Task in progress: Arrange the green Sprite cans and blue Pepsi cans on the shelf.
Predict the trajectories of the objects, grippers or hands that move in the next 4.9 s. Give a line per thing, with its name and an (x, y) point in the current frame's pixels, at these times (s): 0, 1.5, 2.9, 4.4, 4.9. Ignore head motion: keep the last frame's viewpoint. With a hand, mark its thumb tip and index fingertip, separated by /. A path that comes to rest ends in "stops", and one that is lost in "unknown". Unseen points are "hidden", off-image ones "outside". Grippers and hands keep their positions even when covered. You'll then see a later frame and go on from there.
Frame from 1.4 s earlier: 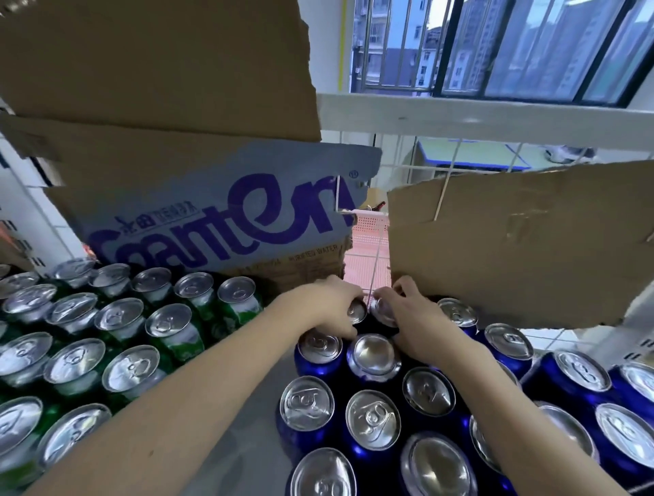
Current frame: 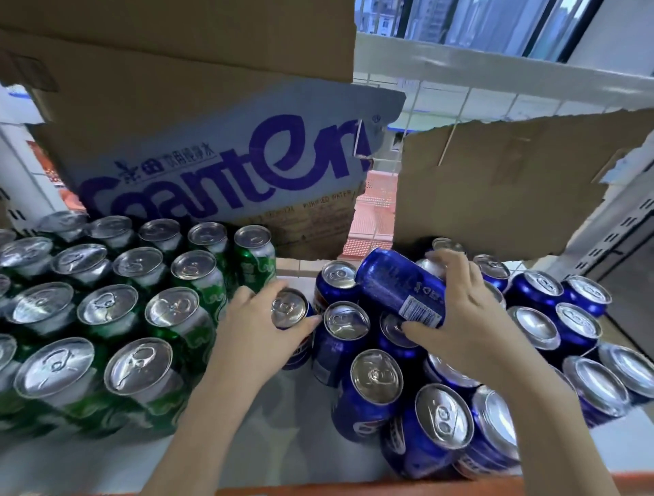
blue Pepsi can: (291, 327) (291, 316) (310, 262) (322, 251) (322, 251)
blue Pepsi can: (404, 288) (404, 216) (357, 244) (361, 250) (361, 250)
blue Pepsi can: (337, 287) (337, 287) (337, 287) (332, 290) (303, 302)
blue Pepsi can: (386, 290) (386, 290) (386, 290) (381, 276) (371, 279)
left hand: (321, 312)/(292, 275) (315, 329)/(301, 272) (319, 257)/(305, 246) (346, 258)/(324, 231) (336, 278)/(301, 266)
right hand: (400, 324)/(418, 260) (401, 238)/(412, 174) (339, 256)/(342, 240) (359, 273)/(373, 235) (369, 291)/(363, 246)

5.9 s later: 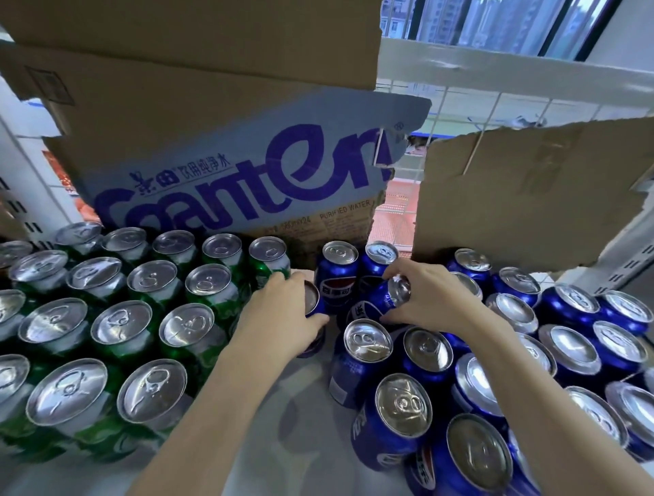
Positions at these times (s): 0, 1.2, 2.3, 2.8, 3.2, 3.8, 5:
blue Pepsi can: (309, 319) (287, 326) (344, 303) (342, 302) (343, 300) (349, 304) (349, 304)
blue Pepsi can: (380, 301) (328, 324) (392, 296) stops
blue Pepsi can: (361, 361) (361, 361) (361, 361) (361, 361) (361, 361) (350, 364) (323, 360)
blue Pepsi can: (424, 364) (424, 364) (424, 364) (424, 364) (424, 364) (423, 361) (410, 333)
left hand: (331, 310)/(305, 266) (298, 315)/(278, 293) (365, 299)/(344, 274) (362, 297)/(345, 261) (361, 301)/(343, 261) (371, 367)/(367, 304) (332, 368)/(345, 305)
right hand: (380, 317)/(382, 274) (323, 323)/(316, 305) (383, 299)/(395, 281) (380, 300)/(395, 286) (399, 308)/(409, 270) (419, 374)/(394, 311) (393, 317)/(404, 281)

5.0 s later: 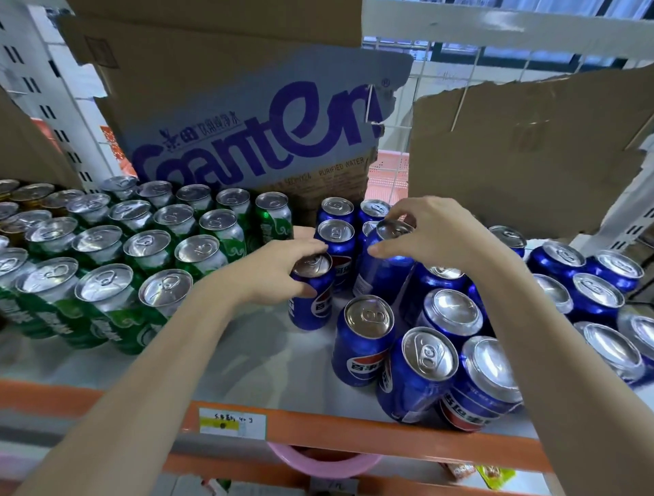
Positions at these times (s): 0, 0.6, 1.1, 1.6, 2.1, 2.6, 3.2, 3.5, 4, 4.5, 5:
blue Pepsi can: (311, 290) (306, 289) (311, 281) (336, 288) (337, 284) (339, 281) (334, 270) stops
blue Pepsi can: (383, 263) (381, 278) (372, 282) (388, 281) stops
blue Pepsi can: (363, 341) (363, 341) (363, 341) (363, 341) (363, 341) (363, 341) (359, 341) (320, 350) (327, 347) (332, 332) (336, 329)
blue Pepsi can: (417, 374) (417, 374) (417, 374) (417, 374) (417, 374) (417, 374) (414, 373) (385, 360) (384, 351) (384, 331) (378, 332)
left hand: (315, 291)/(332, 243) (339, 278)/(321, 244) (330, 280)/(324, 250) (348, 289)/(349, 244) (335, 288)/(351, 238) (331, 292)/(348, 230) (379, 350)/(374, 282) (323, 354)/(330, 293) (337, 349)/(346, 289) (342, 333)/(348, 281) (341, 335)/(349, 274)
right hand: (366, 245)/(383, 220) (379, 289)/(356, 255) (352, 260)/(367, 249) (378, 286)/(366, 255) (380, 291)/(355, 244) (379, 287)/(362, 234) (392, 347)/(422, 328) (393, 352)/(358, 311) (387, 363)/(372, 286) (390, 343)/(372, 273) (371, 336)/(366, 268)

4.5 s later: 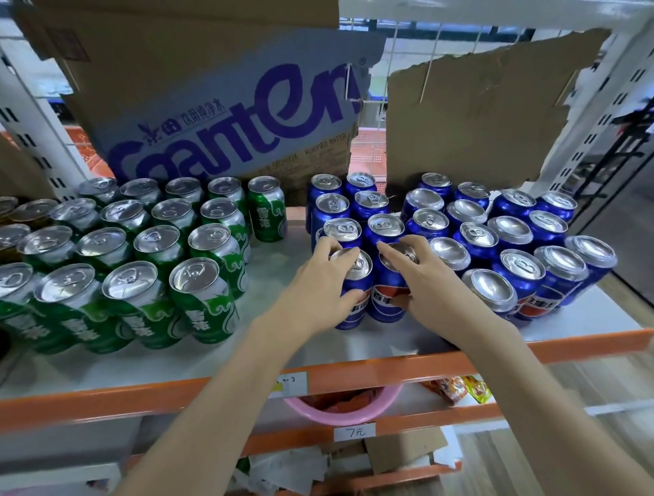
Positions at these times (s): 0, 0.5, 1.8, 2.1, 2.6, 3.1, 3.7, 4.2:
blue Pepsi can: (352, 289) (354, 286) hidden (381, 265) stops
blue Pepsi can: (423, 204) (423, 204) (428, 205) (417, 177) (383, 179) (374, 189) (424, 158) (399, 193)
blue Pepsi can: (434, 185) (434, 185) (439, 180) (434, 183) (431, 193) (431, 194) (452, 167) (435, 190)
left hand: (363, 288)/(358, 244) (361, 290)/(357, 238) (439, 215)/(412, 192) (433, 188)/(406, 158) (396, 207)/(369, 157) (398, 180)/(354, 163) (450, 154)/(416, 118) (413, 203)/(390, 173)
right hand: (400, 290)/(377, 234) (385, 286)/(372, 230) (434, 175)/(443, 177) (421, 182)/(436, 173) (421, 188)/(433, 171) (421, 189)/(433, 173) (455, 175)/(433, 148) (437, 194)/(415, 172)

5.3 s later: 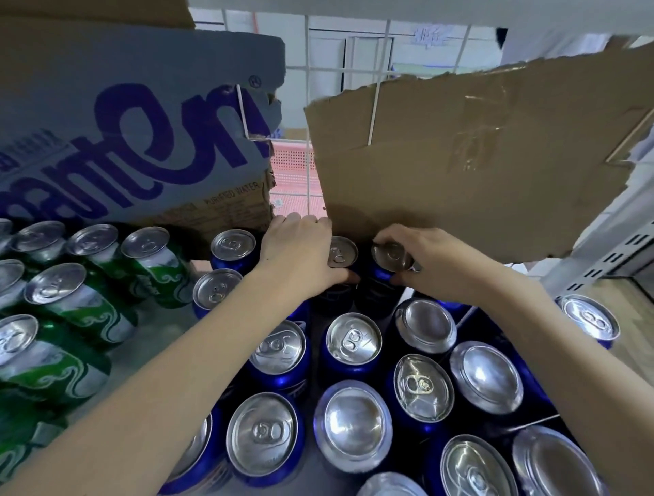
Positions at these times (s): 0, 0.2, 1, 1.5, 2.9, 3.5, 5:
blue Pepsi can: (338, 274) (342, 271) (345, 264) (342, 263) (338, 252) stops
blue Pepsi can: (352, 353) (352, 353) (352, 353) (352, 353) (348, 331) (349, 321) (341, 320)
blue Pepsi can: (423, 332) (423, 332) (423, 332) (423, 332) (421, 327) (420, 327) (428, 293)
left hand: (359, 269)/(327, 226) (340, 277)/(342, 236) (332, 264)/(333, 239) (345, 281)/(340, 225) (329, 333)/(373, 308) (367, 327)/(348, 278) (353, 319)/(343, 276)
right hand: (391, 275)/(373, 237) (389, 275)/(381, 228) (382, 276)/(370, 239) (383, 274)/(381, 229) (430, 344)/(391, 288) (432, 347)/(388, 292) (431, 312)/(418, 231)

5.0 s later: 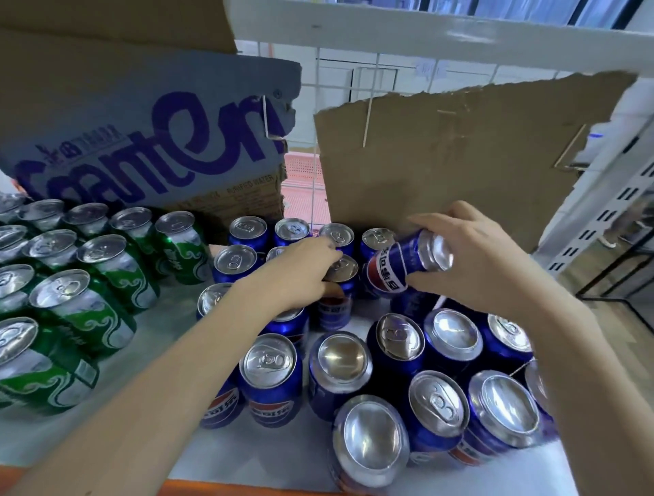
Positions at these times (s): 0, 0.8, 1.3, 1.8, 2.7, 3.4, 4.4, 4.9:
blue Pepsi can: (407, 262) (438, 338) (410, 334) (400, 240) (384, 288) (380, 288) (387, 279) (387, 279)
blue Pepsi can: (338, 374) (338, 374) (338, 374) (338, 374) (338, 374) (338, 374) (342, 349) (316, 261)
blue Pepsi can: (395, 350) (395, 350) (395, 350) (395, 350) (395, 350) (395, 350) (391, 348) (372, 352)
left hand: (346, 290)/(340, 257) (353, 286)/(343, 253) (352, 288)/(342, 250) (349, 292)/(335, 272) (330, 290)/(335, 255) (345, 295)/(345, 244) (336, 383)/(366, 289) (329, 317)/(307, 210)
right hand: (409, 276)/(399, 213) (453, 389)/(467, 322) (375, 371)/(378, 281) (371, 252)/(400, 191) (373, 301)/(381, 273) (365, 293)/(378, 249) (380, 368)/(366, 301) (369, 364)/(361, 316)

